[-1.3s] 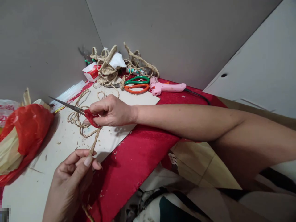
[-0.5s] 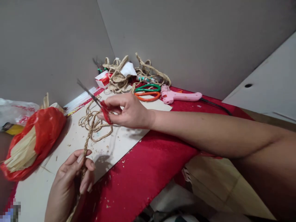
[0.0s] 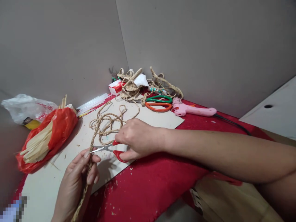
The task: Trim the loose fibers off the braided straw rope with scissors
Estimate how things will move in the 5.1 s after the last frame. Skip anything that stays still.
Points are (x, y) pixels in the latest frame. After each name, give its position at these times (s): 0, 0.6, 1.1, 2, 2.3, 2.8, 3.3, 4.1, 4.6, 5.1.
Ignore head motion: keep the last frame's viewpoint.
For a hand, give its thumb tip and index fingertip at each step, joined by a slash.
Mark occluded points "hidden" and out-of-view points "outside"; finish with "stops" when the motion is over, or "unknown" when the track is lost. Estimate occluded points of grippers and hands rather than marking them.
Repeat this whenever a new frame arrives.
red-handled scissors: (108, 149) (111, 149) (112, 147) (110, 139) (109, 145) (112, 149) (114, 149) (110, 144) (111, 143) (115, 117)
thin braided straw rope: (95, 134) (101, 135) (103, 136) (112, 133) (104, 133) (100, 134) (102, 134) (101, 132) (101, 130) (113, 139)
left hand: (92, 151)/(97, 157) (97, 155)/(97, 153) (96, 156)/(99, 152) (108, 159)/(107, 157) (100, 154)/(100, 154) (99, 154)/(97, 155) (100, 153)/(97, 155) (96, 151)/(99, 150) (97, 151)/(100, 147) (115, 163)/(111, 150)
right hand: (118, 155)/(124, 144) (121, 155)/(127, 145) (123, 150)/(129, 146) (119, 144)/(126, 140) (120, 151)/(127, 145) (121, 156)/(128, 146) (124, 154)/(130, 146) (120, 150)/(126, 144) (121, 146)/(127, 144) (109, 126)/(111, 138)

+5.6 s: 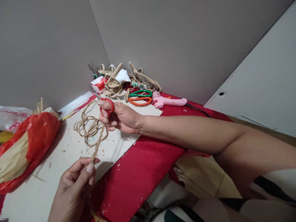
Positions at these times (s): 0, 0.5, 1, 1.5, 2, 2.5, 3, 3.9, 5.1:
red-handled scissors: (105, 103) (97, 107) (93, 116) (93, 147) (93, 149) (94, 147) (92, 148) (91, 147) (95, 142)
thin braided straw rope: (99, 141) (98, 140) (82, 138) (80, 135) (82, 134) (81, 134) (79, 134) (76, 132) (83, 133)
left hand: (94, 165)/(96, 163) (91, 160)/(96, 157) (74, 161)/(78, 154) (70, 161)/(74, 155) (78, 159)/(76, 154) (78, 159)/(74, 154) (77, 160)/(73, 153) (74, 160)/(70, 153) (82, 157)/(77, 151)
right hand: (95, 104)/(107, 117) (90, 114)/(95, 123) (87, 130)/(99, 135) (103, 151)/(109, 144) (102, 154)/(108, 143) (103, 153)/(109, 145) (100, 155)/(107, 144) (99, 154)/(106, 143) (103, 147)/(108, 142)

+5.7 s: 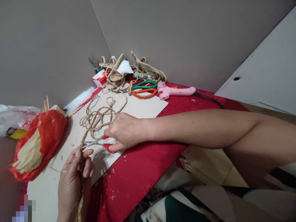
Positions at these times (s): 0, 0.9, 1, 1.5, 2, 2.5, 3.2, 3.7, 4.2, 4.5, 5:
red-handled scissors: (99, 143) (102, 142) (102, 142) (102, 138) (103, 139) (101, 139) (104, 145) (102, 145) (104, 145) (103, 145) (97, 127)
thin braided straw rope: (87, 129) (91, 131) (91, 130) (91, 130) (92, 130) (90, 130) (94, 132) (94, 131) (95, 131) (94, 131) (91, 129)
left hand: (82, 151)/(84, 152) (86, 149)/(87, 154) (86, 150)/(87, 152) (85, 154)/(85, 145) (88, 154)/(87, 147) (83, 153)/(84, 147) (90, 153)/(89, 150) (89, 152)/(89, 150) (91, 151)/(90, 150) (90, 151)/(88, 149) (84, 149)/(88, 145)
right hand: (107, 147)/(112, 136) (111, 145)/(117, 139) (111, 144)/(116, 138) (109, 143)/(115, 136) (111, 143)/(116, 137) (110, 143)/(116, 135) (111, 149)/(116, 140) (112, 149)/(119, 143) (112, 150)/(119, 143) (111, 149)/(118, 144) (95, 142)/(110, 140)

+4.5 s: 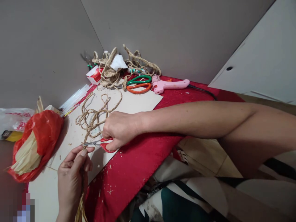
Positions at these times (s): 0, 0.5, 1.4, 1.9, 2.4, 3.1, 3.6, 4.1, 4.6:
red-handled scissors: (98, 143) (90, 126) (95, 98) (97, 98) (87, 152) (92, 153) (92, 152) stops
thin braided straw rope: (89, 130) (85, 129) (108, 133) (91, 129) (82, 125) (85, 130) stops
left hand: (86, 150)/(84, 148) (79, 149)/(83, 144) (102, 154)/(102, 157) (86, 152)/(86, 149) (80, 152)/(75, 152) stops
right hand: (106, 147)/(114, 142) (89, 141)/(104, 138) (86, 97)/(103, 112) (84, 96)/(96, 110) (84, 164)/(110, 175) (87, 163)/(107, 178) (88, 157)/(106, 173) (87, 153)/(105, 171) (91, 166)/(112, 164)

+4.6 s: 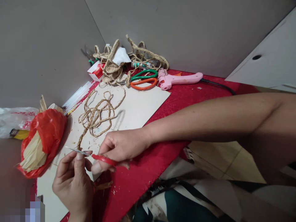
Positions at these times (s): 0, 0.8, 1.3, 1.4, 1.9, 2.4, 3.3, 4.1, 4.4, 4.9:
red-handled scissors: (91, 155) (100, 144) (100, 145) (100, 143) (99, 125) (94, 133) (96, 136) (100, 126) (102, 131) (102, 131)
thin braided straw rope: (86, 129) (90, 131) (92, 132) (92, 132) (93, 133) (88, 126) (89, 127) (85, 129) (87, 129) (89, 130)
left hand: (81, 154)/(78, 154) (84, 154)/(79, 152) (85, 152)/(81, 152) (84, 151)/(81, 152) (87, 148)/(90, 141) (81, 149)/(83, 143) (80, 151)/(78, 145) (79, 151)/(76, 146) (79, 153)/(72, 145) (79, 155)/(71, 146)
right hand: (93, 172)/(115, 168) (106, 152)/(113, 143) (109, 147)/(113, 142) (108, 144)/(113, 141) (107, 129)/(110, 125) (104, 137)/(109, 130) (105, 141)/(111, 130) (108, 130)/(110, 123) (110, 137)/(112, 126) (110, 137)/(112, 127)

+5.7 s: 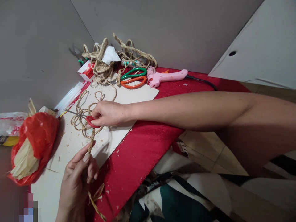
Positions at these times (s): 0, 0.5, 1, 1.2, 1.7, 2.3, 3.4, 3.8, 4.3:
red-handled scissors: (85, 117) (84, 101) (86, 109) (85, 137) (93, 137) (90, 138) (89, 137) (90, 140) (87, 136)
thin braided straw rope: (93, 134) (91, 132) (81, 132) (74, 131) (79, 128) (76, 127) stops
left hand: (90, 155)/(92, 144) (92, 155)/(97, 145) (81, 154)/(86, 145) (76, 152)/(79, 145) (81, 153)/(79, 146) (80, 151)/(78, 145) (79, 153)/(74, 145) (79, 154)/(75, 145) (77, 152)/(76, 147)
right hand: (89, 126)/(102, 126) (82, 112)/(92, 114) (89, 118)/(102, 119) (94, 141)/(99, 135) (100, 142)/(103, 130) (98, 140)/(103, 132) (97, 141)/(103, 130) (97, 144)/(102, 132) (96, 140)/(100, 130)

